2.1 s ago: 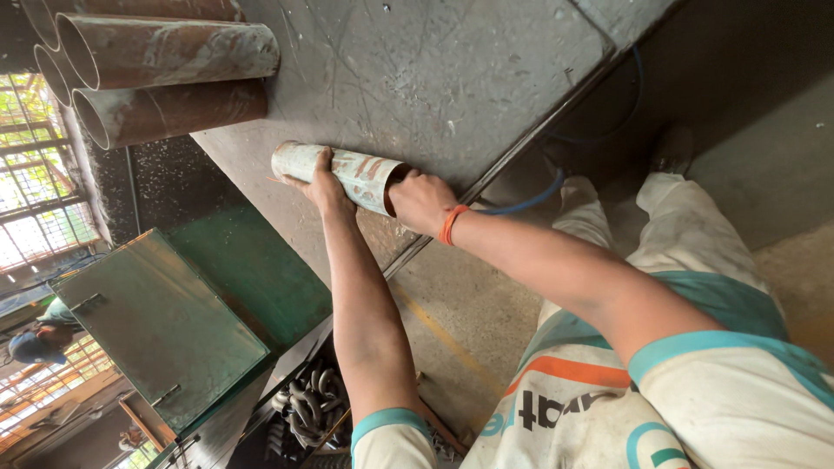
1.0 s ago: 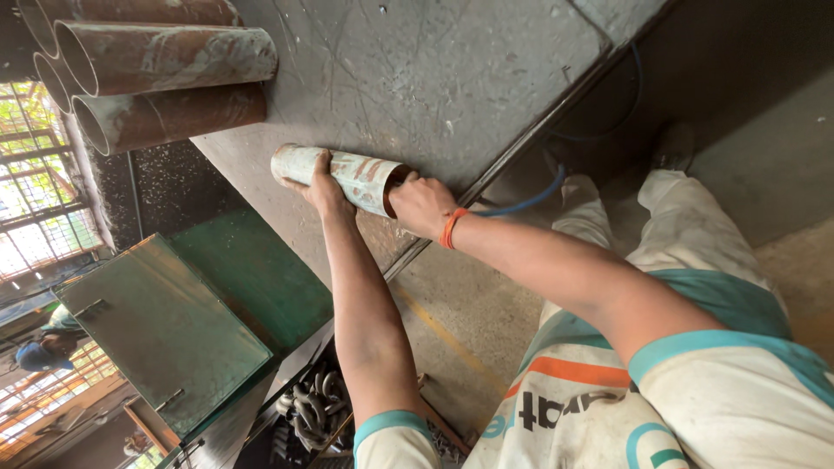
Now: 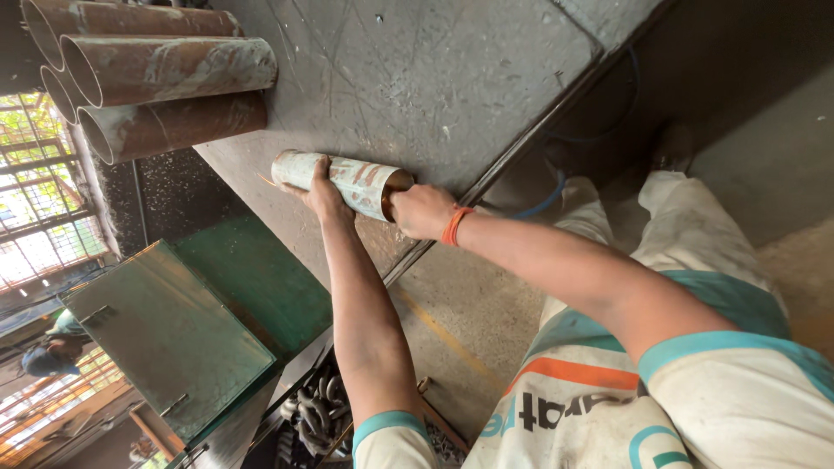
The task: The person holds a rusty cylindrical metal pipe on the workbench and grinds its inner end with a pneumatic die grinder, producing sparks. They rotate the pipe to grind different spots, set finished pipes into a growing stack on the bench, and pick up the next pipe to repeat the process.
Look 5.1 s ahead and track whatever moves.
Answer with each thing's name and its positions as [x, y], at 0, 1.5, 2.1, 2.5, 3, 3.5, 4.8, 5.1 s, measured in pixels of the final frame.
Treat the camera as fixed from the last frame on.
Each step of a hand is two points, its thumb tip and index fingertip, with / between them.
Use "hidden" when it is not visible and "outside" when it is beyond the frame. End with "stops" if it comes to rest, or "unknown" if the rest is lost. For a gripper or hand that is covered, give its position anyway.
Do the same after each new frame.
whitish metal pipe with rust stripes: [341, 184] [341, 182] [341, 182] [341, 182] [343, 181] [350, 177] outside outside
left hand: [326, 161]/[282, 183] [327, 159]/[286, 181] [326, 159]/[284, 182] [326, 159]/[283, 181] [327, 159]/[286, 181] [336, 157]/[289, 180] outside outside/[123, 24]
right hand: [407, 210]/[407, 210] [409, 208]/[407, 207] [408, 206]/[408, 205] [410, 208]/[408, 208] [406, 205]/[405, 204] [418, 203]/[419, 201] [505, 20]/outside [503, 32]/outside

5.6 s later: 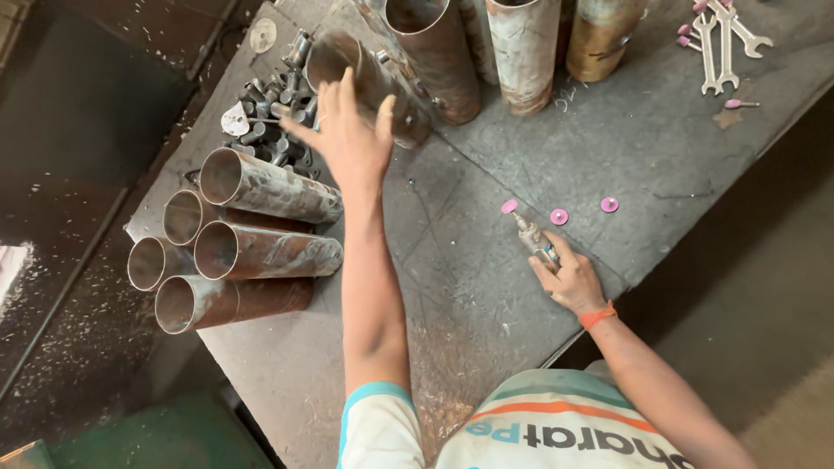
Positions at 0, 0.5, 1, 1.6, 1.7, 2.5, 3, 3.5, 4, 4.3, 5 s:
pale metal pipe with yellowish stains: [369, 91] [408, 202] [388, 310] [376, 360] [370, 361] [344, 383] [347, 381] stops
pneumatic die grinder with pink wheel: [536, 241] [535, 240] [534, 235] [529, 286] [534, 339] [446, 376] hidden hidden hidden hidden hidden
left hand: [383, 103]/[328, 69] [435, 198]/[371, 174] [394, 339]/[373, 289] [386, 360]/[334, 355] [381, 349]/[324, 356] [359, 352]/[299, 380] stops
right hand: [534, 261]/[544, 235] [530, 257]/[542, 231] [531, 254]/[543, 227] [538, 303]/[531, 273] [555, 359]/[538, 328] [459, 401]/[447, 386] [459, 413]/[444, 407] [450, 404]/[445, 404] [438, 404]/[437, 399] [435, 399]/[430, 400] [447, 405]/[444, 407]

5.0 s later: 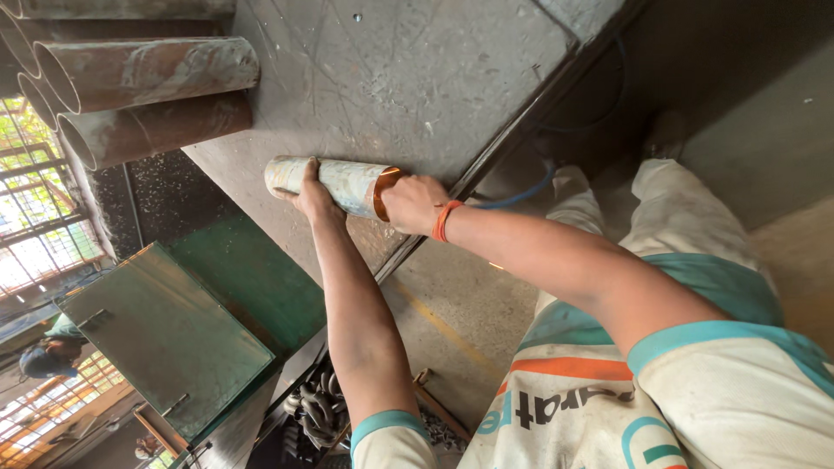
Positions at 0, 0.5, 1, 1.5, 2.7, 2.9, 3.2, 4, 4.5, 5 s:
pale metal pipe with yellowish stains: [334, 186] [334, 185] [335, 186] [334, 186] [337, 186] [336, 185] [338, 185] [345, 178] [360, 168] [178, 35]
pneumatic die grinder with pink wheel: hidden hidden hidden hidden hidden hidden hidden hidden [483, 105] outside
left hand: [316, 162]/[275, 190] [316, 162]/[275, 188] [316, 162]/[275, 189] [316, 163]/[276, 189] [317, 161]/[276, 188] [316, 161]/[276, 187] [318, 162]/[278, 187] [326, 152]/[281, 183] [331, 147]/[311, 173] [210, 5]/[113, 56]
right hand: [404, 210]/[404, 211] [406, 210]/[403, 211] [407, 204]/[403, 202] [403, 202]/[401, 200] [405, 202]/[405, 203] [403, 198]/[404, 198] [404, 206]/[406, 206] [406, 194]/[400, 185] [493, 135]/[500, 93] [487, 16]/outside

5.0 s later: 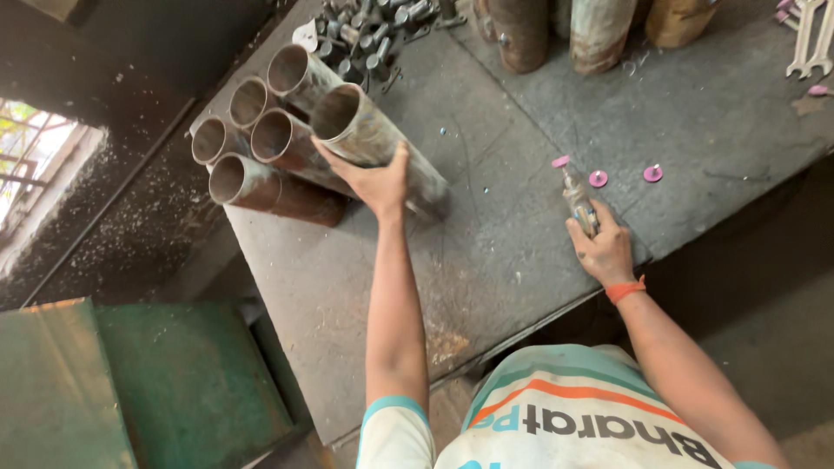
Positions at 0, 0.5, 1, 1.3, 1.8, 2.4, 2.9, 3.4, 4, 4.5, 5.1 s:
pale metal pipe with yellowish stains: [380, 150] [350, 113] [393, 160] stops
whitish metal pipe with rusty end: [599, 33] [599, 33] outside [518, 88] [424, 266] [406, 265] [396, 262] [382, 329] [383, 310] [395, 286] [387, 313]
pneumatic die grinder with pink wheel: [580, 205] [571, 213] [567, 210] [579, 207] [592, 206] [591, 206] [593, 206] [599, 204] [598, 204] [590, 202] [560, 274]
left hand: [400, 143]/[314, 140] [391, 113]/[319, 127] outside [479, 152]/[476, 144] [394, 332]/[397, 330] [374, 311]/[333, 286] [430, 287]/[410, 236] [399, 354]/[382, 338] [407, 316]/[374, 293] [387, 260]/[337, 282] [372, 292]/[334, 297]
right hand: [570, 222]/[587, 203] [563, 231]/[578, 205] [561, 227]/[578, 205] [569, 225]/[591, 202] [580, 223]/[596, 200] [581, 223]/[597, 202] [584, 223]/[600, 202] [594, 227]/[600, 202] [589, 222]/[602, 202] [582, 222]/[596, 202] [568, 292]/[565, 257]

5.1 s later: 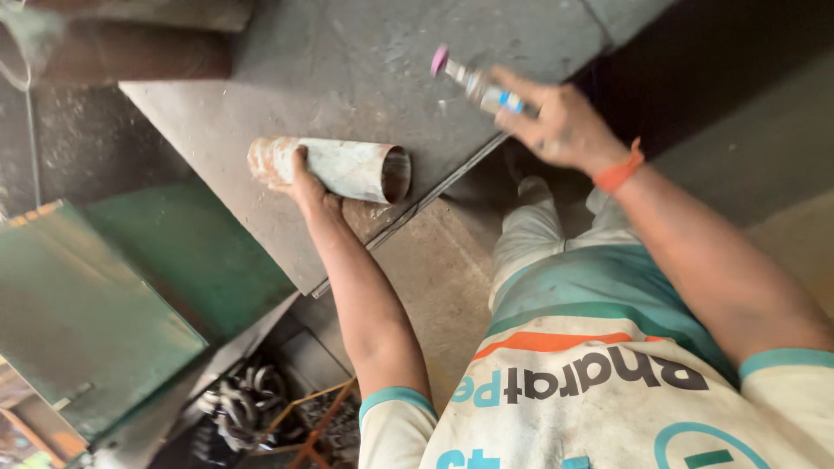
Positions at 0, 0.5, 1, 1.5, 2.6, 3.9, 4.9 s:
whitish metal pipe with rusty end: [331, 169] [319, 180] [315, 179] [312, 177] [315, 177] stops
pneumatic die grinder with pink wheel: [490, 94] [445, 202] [383, 184] hidden hidden hidden hidden
left hand: [302, 150]/[270, 162] [281, 159]/[264, 150] [293, 154]/[255, 175] [289, 152]/[253, 162] [290, 153]/[255, 173] [288, 151]/[258, 157] [294, 153]/[253, 169]
right hand: [499, 117]/[498, 66] [458, 221]/[441, 185] [399, 204]/[392, 195] [396, 208]/[389, 204] [396, 203]/[386, 197] [388, 206]/[387, 203] [391, 203]/[394, 205]

